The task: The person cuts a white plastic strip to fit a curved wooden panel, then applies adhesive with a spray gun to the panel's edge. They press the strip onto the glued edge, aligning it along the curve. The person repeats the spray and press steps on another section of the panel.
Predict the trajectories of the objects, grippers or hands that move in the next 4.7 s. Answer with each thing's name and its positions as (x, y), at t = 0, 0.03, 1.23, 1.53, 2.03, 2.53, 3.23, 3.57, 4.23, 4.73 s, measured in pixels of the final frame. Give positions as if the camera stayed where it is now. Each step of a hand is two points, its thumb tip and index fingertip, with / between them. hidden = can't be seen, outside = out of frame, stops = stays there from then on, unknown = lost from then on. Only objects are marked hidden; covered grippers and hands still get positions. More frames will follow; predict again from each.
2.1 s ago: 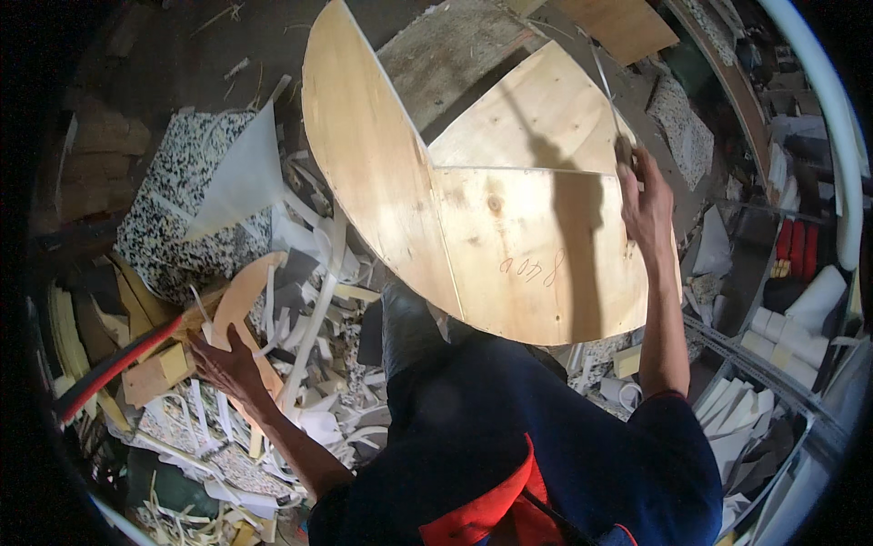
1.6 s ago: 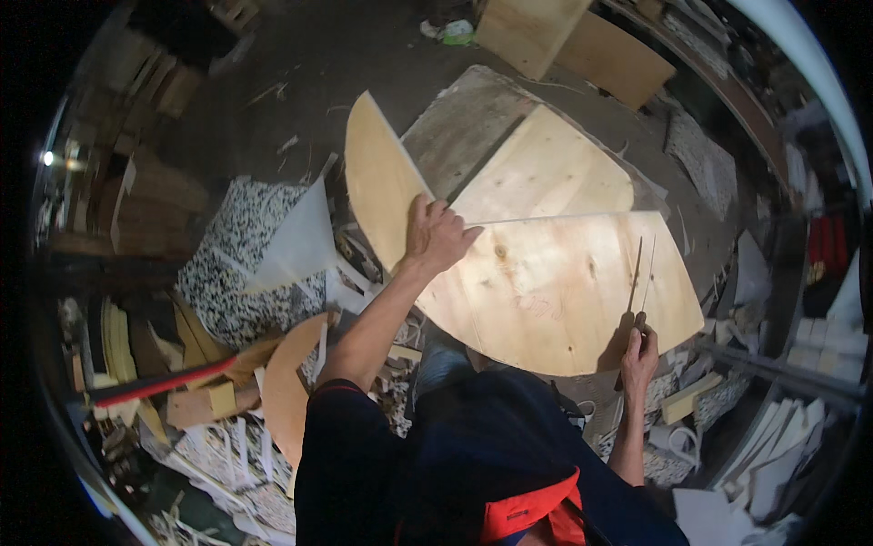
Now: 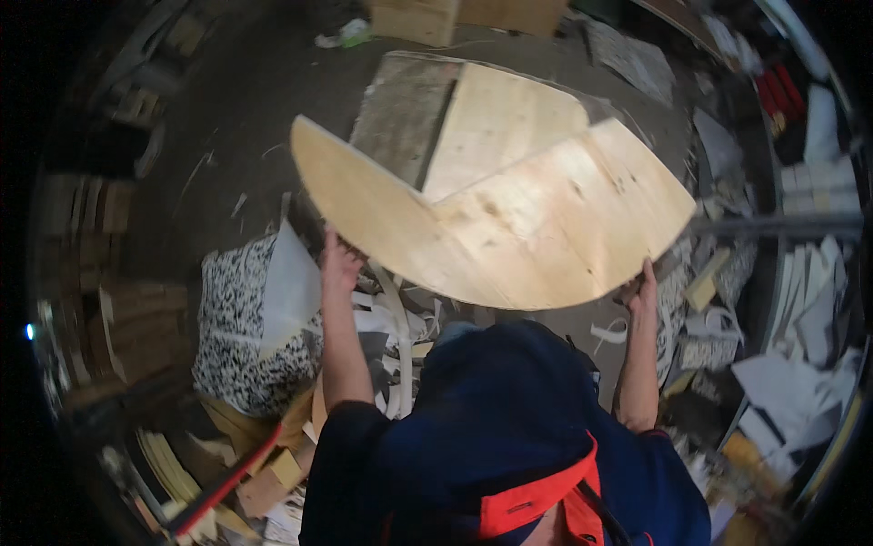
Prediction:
curved plywood panel: (505, 239) (505, 241) (518, 220) (499, 230) (541, 221) (601, 224) (593, 203) (662, 223) (692, 217) (692, 217)
long-bladed knife: hidden hidden hidden hidden (630, 295) (605, 281) (640, 329) (632, 406) (695, 424) (724, 425)
left hand: (328, 228)/(344, 225) (329, 222)/(345, 217) (331, 214)/(331, 210) (324, 214)/(327, 219) (419, 228)/(409, 213) (579, 277)/(585, 247) (564, 238)/(554, 222) (654, 269)/(657, 255) (643, 249)/(632, 242) (607, 336)/(597, 331)
right hand: (649, 253)/(638, 253) (650, 251)/(639, 251) (656, 248)/(647, 249) (649, 254)/(643, 256) (647, 276)/(638, 278) (610, 289)/(621, 283) (633, 346)/(638, 343) (621, 409)/(621, 413) (679, 428)/(680, 431) (715, 425)/(713, 430)

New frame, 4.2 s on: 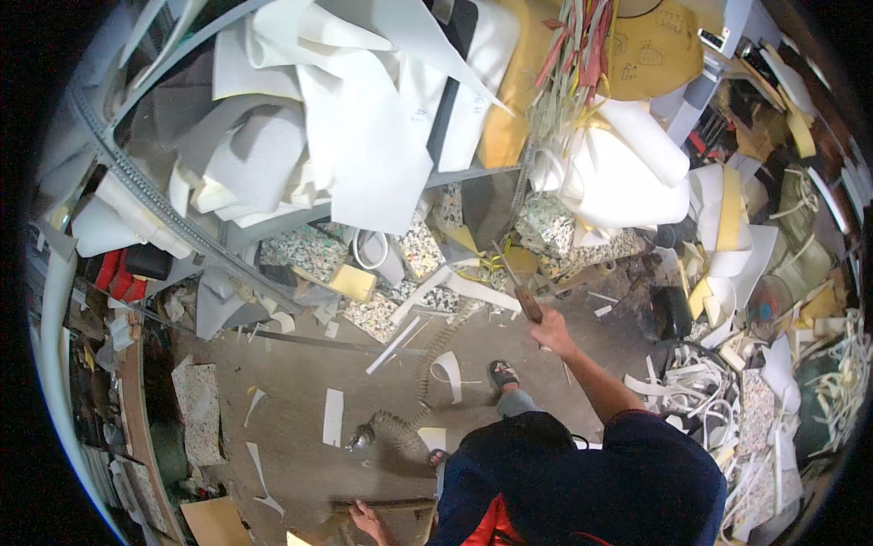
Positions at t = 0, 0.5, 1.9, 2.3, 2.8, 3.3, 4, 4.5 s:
long-bladed knife: (518, 287) (501, 196) hidden hidden hidden hidden hidden hidden
left hand: (362, 500)/(362, 504) (461, 483)/(461, 486) (475, 495)/(476, 495) (449, 446)/(450, 447) (572, 359)/(567, 362) (596, 308)/(589, 311) (632, 258)/(630, 261) (655, 248)/(652, 253)
right hand: (532, 321)/(536, 310) (506, 219)/(514, 211) (639, 370)/(643, 376) (667, 414)/(665, 419) (693, 430)/(688, 437) (681, 420)/(674, 428) (705, 392)/(697, 400) (713, 378)/(707, 384)

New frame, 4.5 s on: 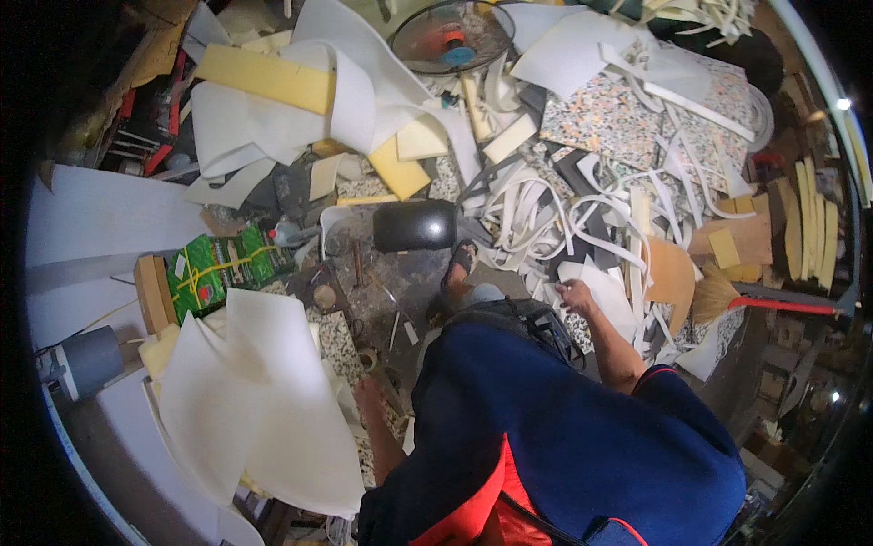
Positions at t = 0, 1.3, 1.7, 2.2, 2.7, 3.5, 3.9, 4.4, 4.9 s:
long curved white foam strip: (352, 102) (352, 102) (353, 102) (269, 153) (243, 253) (331, 281) (328, 248) (327, 235) (328, 183)
wide white foam sheet: (375, 61) (375, 61) (375, 61) (375, 61) (352, 46) (306, 196) (325, 191) (316, 100) (301, 76)
left hand: (364, 379)/(372, 383) (327, 284)/(333, 286) (351, 345)/(353, 347) (252, 174)/(261, 175) (117, 277)/(122, 287) (278, 215)/(287, 228) (296, 209)/(306, 217) (301, 214)/(303, 222) (307, 151)/(313, 149)
right hand: (556, 287)/(558, 288) (406, 131)/(424, 119) (354, 86)/(379, 72) (274, 170)/(268, 151) (371, 86)/(388, 56) (282, 200)/(280, 195) (305, 175)/(298, 174) (277, 52)/(278, 42) (301, 105)/(331, 111)

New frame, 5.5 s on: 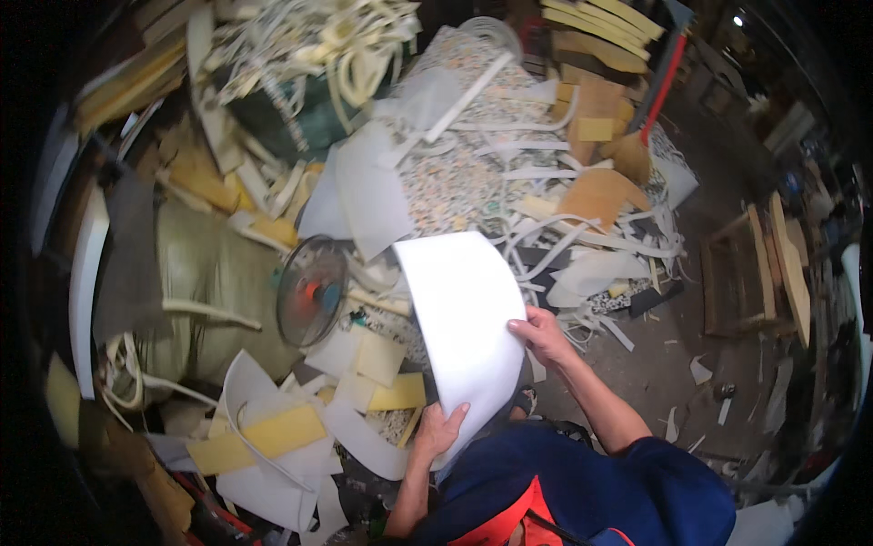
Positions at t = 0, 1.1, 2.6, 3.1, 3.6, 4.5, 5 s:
curved plywood panel: (791, 266) (791, 266) (791, 266) (788, 275) (797, 269) (792, 308) (792, 308)
long curved white foam strip: (464, 328) (639, 272) (686, 421) stops
left hand: (468, 407)/(464, 400) (648, 283)/(642, 278) (758, 252)/(745, 253) (769, 243)/(763, 247) (783, 235)/(780, 235) (751, 305)/(747, 312) (720, 348)/(714, 345)
right hand: (510, 325)/(503, 314) (736, 299)/(733, 298) (811, 343)/(807, 347) (804, 328)/(796, 343) (804, 340)/(795, 347) (766, 363)/(758, 367) (707, 441)/(699, 448)

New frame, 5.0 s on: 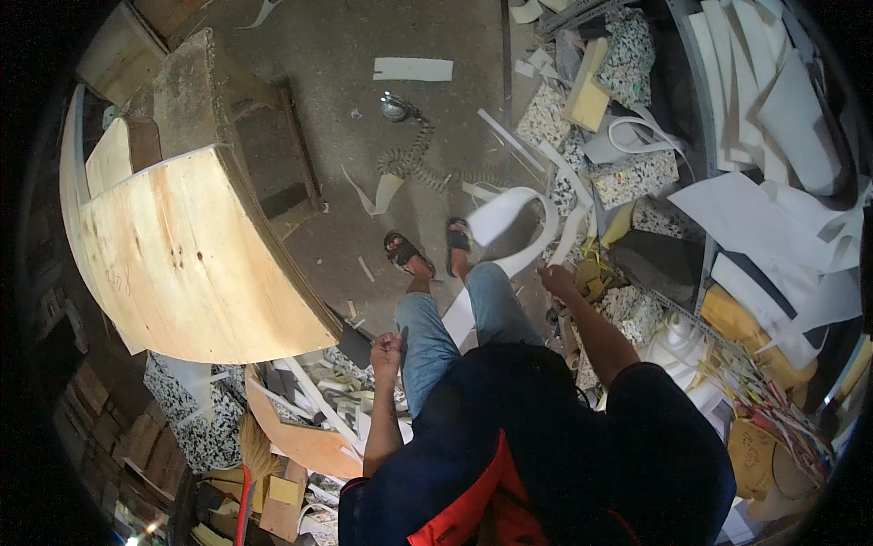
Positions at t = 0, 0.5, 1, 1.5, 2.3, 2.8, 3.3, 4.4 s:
metal spray gun: (397, 106) (397, 106) (399, 104) (411, 147) (301, 125) (307, 121) (333, 176) (392, 292)
left hand: (396, 336)/(393, 338) (438, 323)/(404, 320) (462, 320)/(420, 328) (476, 311)/(436, 312) (494, 293)/(459, 302) stops
right hand: (537, 267)/(546, 275) (451, 185)/(462, 170) (411, 118)/(415, 107) (429, 147)/(425, 136) (309, 139)/(297, 116) (309, 130)/(302, 108) (348, 178)/(342, 160) (427, 288)/(388, 267)

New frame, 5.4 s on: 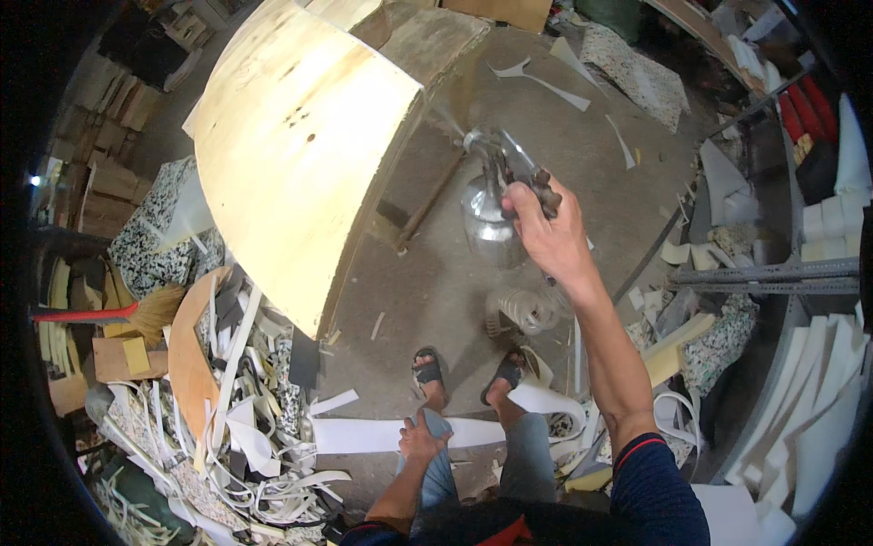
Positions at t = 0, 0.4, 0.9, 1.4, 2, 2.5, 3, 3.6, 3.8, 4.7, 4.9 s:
curved plywood panel: (293, 150) (293, 150) (293, 150) (293, 150) (293, 150) (293, 150) (293, 150) (293, 150) (293, 150) (278, 104) (288, 107)
metal spray gun: (502, 191) (489, 273) (463, 280) (349, 445) (258, 388) (197, 331) (199, 298) (247, 365) (268, 389) (251, 421) (265, 436)
left hand: (450, 438)/(418, 412) (413, 430)/(389, 403) (334, 433)/(320, 417) (280, 384)/(273, 365) (252, 372)/(247, 337) (252, 368)/(246, 334) (252, 364)/(247, 330) (257, 363)/(251, 328) (258, 364)/(253, 329) (212, 130)/(248, 159) (224, 127)/(257, 156)
right hand: (503, 188)/(507, 195) (511, 259)/(504, 278) (486, 266)/(476, 275) (348, 455)/(357, 441) (242, 399)/(278, 395) (172, 346)/(219, 339) (181, 313)/(218, 304) (229, 376)/(267, 370) (254, 398)/(286, 393) (251, 440)/(258, 431) (267, 457)/(273, 446)

